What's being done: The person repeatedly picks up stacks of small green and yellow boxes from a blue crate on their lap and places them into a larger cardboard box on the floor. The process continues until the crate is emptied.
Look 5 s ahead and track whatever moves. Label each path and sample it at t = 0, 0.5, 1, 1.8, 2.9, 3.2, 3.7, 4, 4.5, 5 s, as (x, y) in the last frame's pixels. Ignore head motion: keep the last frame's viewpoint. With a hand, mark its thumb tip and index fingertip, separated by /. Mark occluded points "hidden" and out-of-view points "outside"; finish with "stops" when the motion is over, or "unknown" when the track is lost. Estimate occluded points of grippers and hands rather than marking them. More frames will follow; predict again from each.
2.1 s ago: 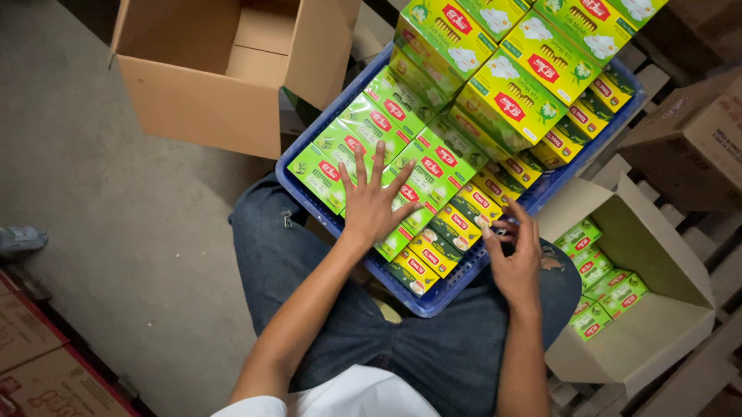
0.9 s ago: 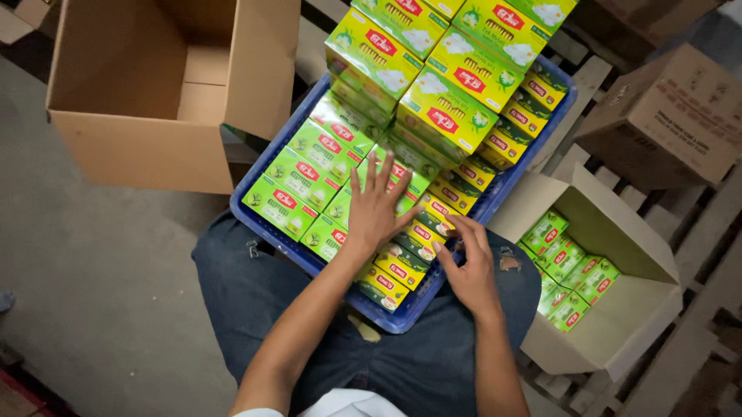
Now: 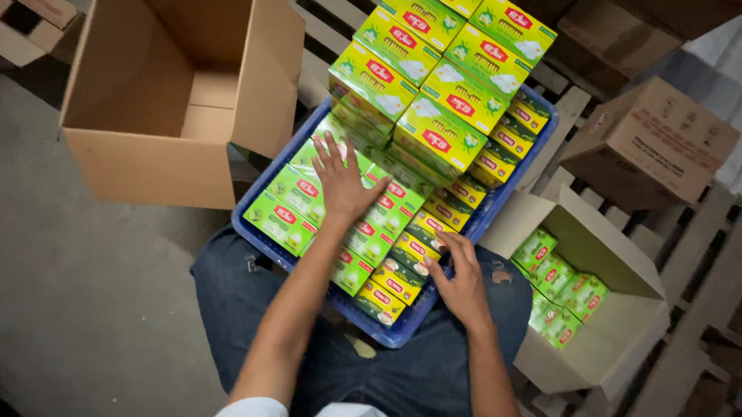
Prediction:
green tea box: (587, 298) (587, 298) (587, 298) (587, 298) (587, 298) (587, 298) (585, 296) (577, 288) (574, 278) (537, 255)
left hand: (393, 183)/(345, 141) (369, 211)/(326, 172) (388, 226)/(345, 190) (385, 224)/(360, 190) (498, 260)/(516, 243) (503, 264)/(524, 244) (500, 264)/(525, 244) (500, 265)/(523, 245) (526, 254)/(547, 243) (492, 271)/(529, 221)
right hand: (425, 260)/(435, 233) (424, 262)/(432, 234) (427, 259)/(436, 234) (427, 262)/(433, 235) (562, 317)/(578, 326) (561, 297)/(581, 320) (560, 299)/(587, 314) (552, 292)/(581, 308) (561, 290)/(594, 295) (523, 284)/(576, 246)

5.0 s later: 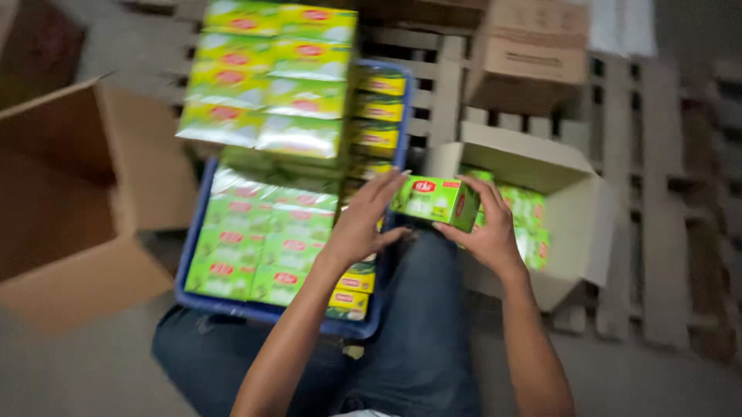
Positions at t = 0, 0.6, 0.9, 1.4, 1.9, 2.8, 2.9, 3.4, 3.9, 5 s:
green tea box: (435, 200) (274, 208) (250, 190) (248, 179) (245, 178) (230, 176) stops
green tea box: (533, 248) (533, 248) (533, 248) (533, 248) (533, 248) (533, 248) (533, 248) (533, 248) (533, 249) (507, 241)
left hand: (408, 232)/(408, 176) (270, 227)/(259, 192) (237, 202)/(239, 177) (240, 189)/(249, 172) (235, 182)/(247, 173) (242, 208)/(241, 172) (277, 202)/(263, 189) (423, 191)/(435, 171) (444, 186)/(451, 176) (439, 187)/(445, 179)
right hand: (436, 230)/(461, 176) (317, 237)/(326, 188) (338, 216)/(347, 183) (343, 220)/(346, 191) (347, 221)/(349, 193) (356, 221)/(358, 198) (369, 219)/(367, 196) (497, 248)/(508, 237) (511, 249)/(537, 264) (494, 260)/(519, 251)

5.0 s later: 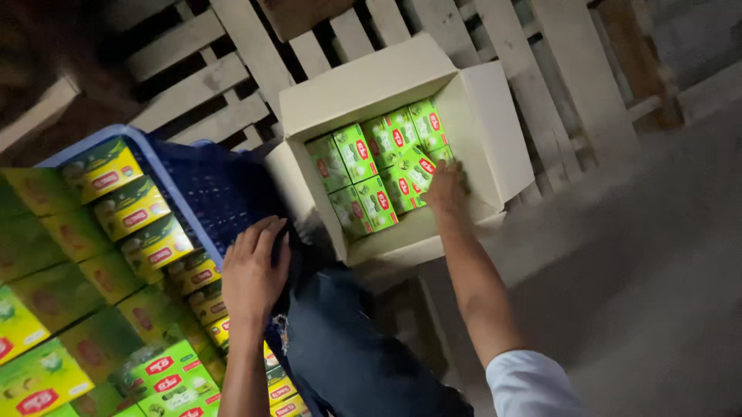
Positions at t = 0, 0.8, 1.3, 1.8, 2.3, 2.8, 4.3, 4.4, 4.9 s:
green tea box: (421, 171) (279, 277) outside (126, 405) (119, 389) (130, 368) (119, 383) (102, 408) (108, 405)
left hand: (286, 235)/(285, 222) (229, 379)/(207, 362) (240, 406)/(185, 395) (156, 381)/(129, 361) (163, 376)/(144, 354) (193, 364)/(130, 351) outside outside outside
right hand: (421, 197)/(439, 169) (315, 284)/(318, 220) outside/(194, 394) (236, 352)/(229, 337) (215, 353)/(203, 311) (159, 313)/(179, 274) (141, 362)/(153, 292) (114, 384)/(123, 303) (42, 363)/(52, 280)

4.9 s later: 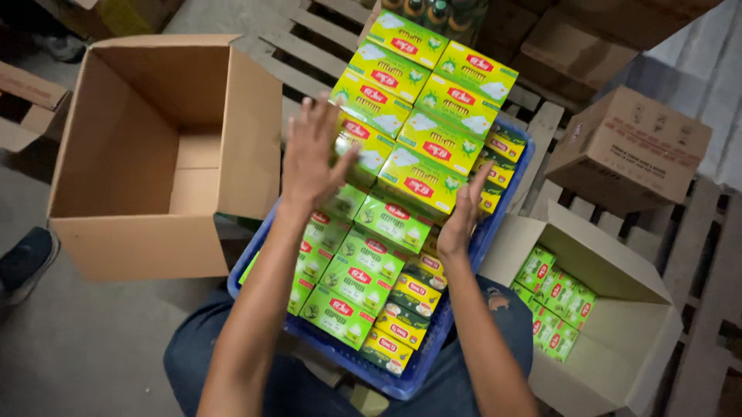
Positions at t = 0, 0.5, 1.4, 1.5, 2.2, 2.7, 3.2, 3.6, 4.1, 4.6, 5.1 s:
green tea box: hidden hidden hidden (520, 303) (520, 303) (520, 303) (523, 307) (527, 320) (526, 317) (571, 330) (586, 306)
left hand: (363, 148)/(342, 99) (385, 157)/(376, 117) (426, 199)/(417, 146) (431, 200)/(417, 144) (510, 286)/(532, 272) (496, 286)/(511, 282) (491, 285)/(503, 274) (488, 286)/(499, 272) (488, 285)/(496, 272) (517, 284)/(529, 271) (513, 317)/(554, 256)
right hand: (466, 186)/(492, 163) (451, 176)/(481, 159) (556, 266)/(579, 242) (573, 285)/(598, 265) (550, 350)/(557, 337) (559, 361)/(567, 345) (510, 297)/(524, 301) (518, 311)/(530, 320) (499, 315)/(531, 322) (544, 335)/(585, 333) (570, 333)/(599, 287)

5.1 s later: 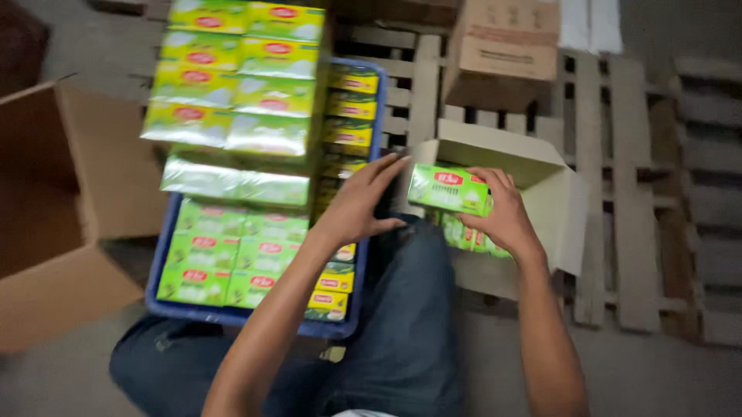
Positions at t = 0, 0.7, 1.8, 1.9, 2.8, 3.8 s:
green tea box: (449, 190) (266, 249) (198, 219) (198, 219) (186, 216) (183, 215)
left hand: (401, 226)/(407, 159) (266, 278)/(266, 228) (194, 240)/(195, 194) (207, 246)/(201, 192) (241, 235)/(216, 188) (390, 194)/(403, 178)
right hand: (461, 221)/(469, 172) (346, 222)/(341, 197) (342, 237)/(335, 214) (344, 236)/(338, 215) (337, 237)/(335, 215) (464, 249)/(472, 243)

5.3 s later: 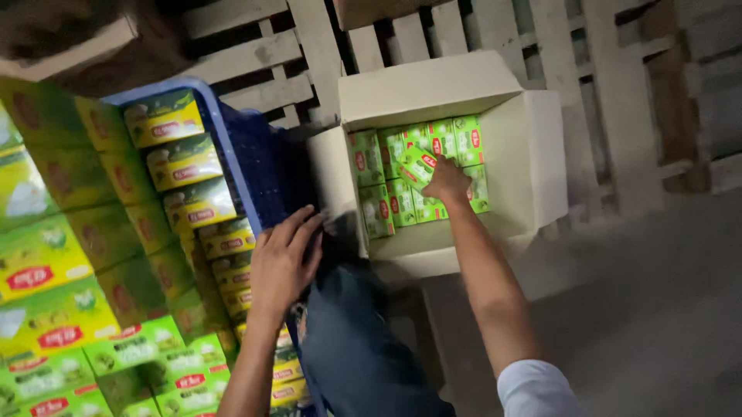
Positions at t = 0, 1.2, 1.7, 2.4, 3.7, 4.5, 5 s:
green tea box: (422, 169) (227, 378) (145, 383) (149, 373) (144, 392) (142, 401) (153, 392)
left hand: (320, 235)/(322, 217) (258, 376)/(209, 341) (182, 370)/(158, 348) (185, 361)/(159, 336) (182, 360)/(73, 360) (162, 367)/(69, 363) (122, 358)/(48, 361)
right hand: (424, 197)/(439, 165) (266, 387)/(219, 335) (249, 334)/(234, 280) (251, 334)/(237, 292) (256, 332)/(247, 295) (255, 332)/(246, 301) (261, 328)/(253, 295)

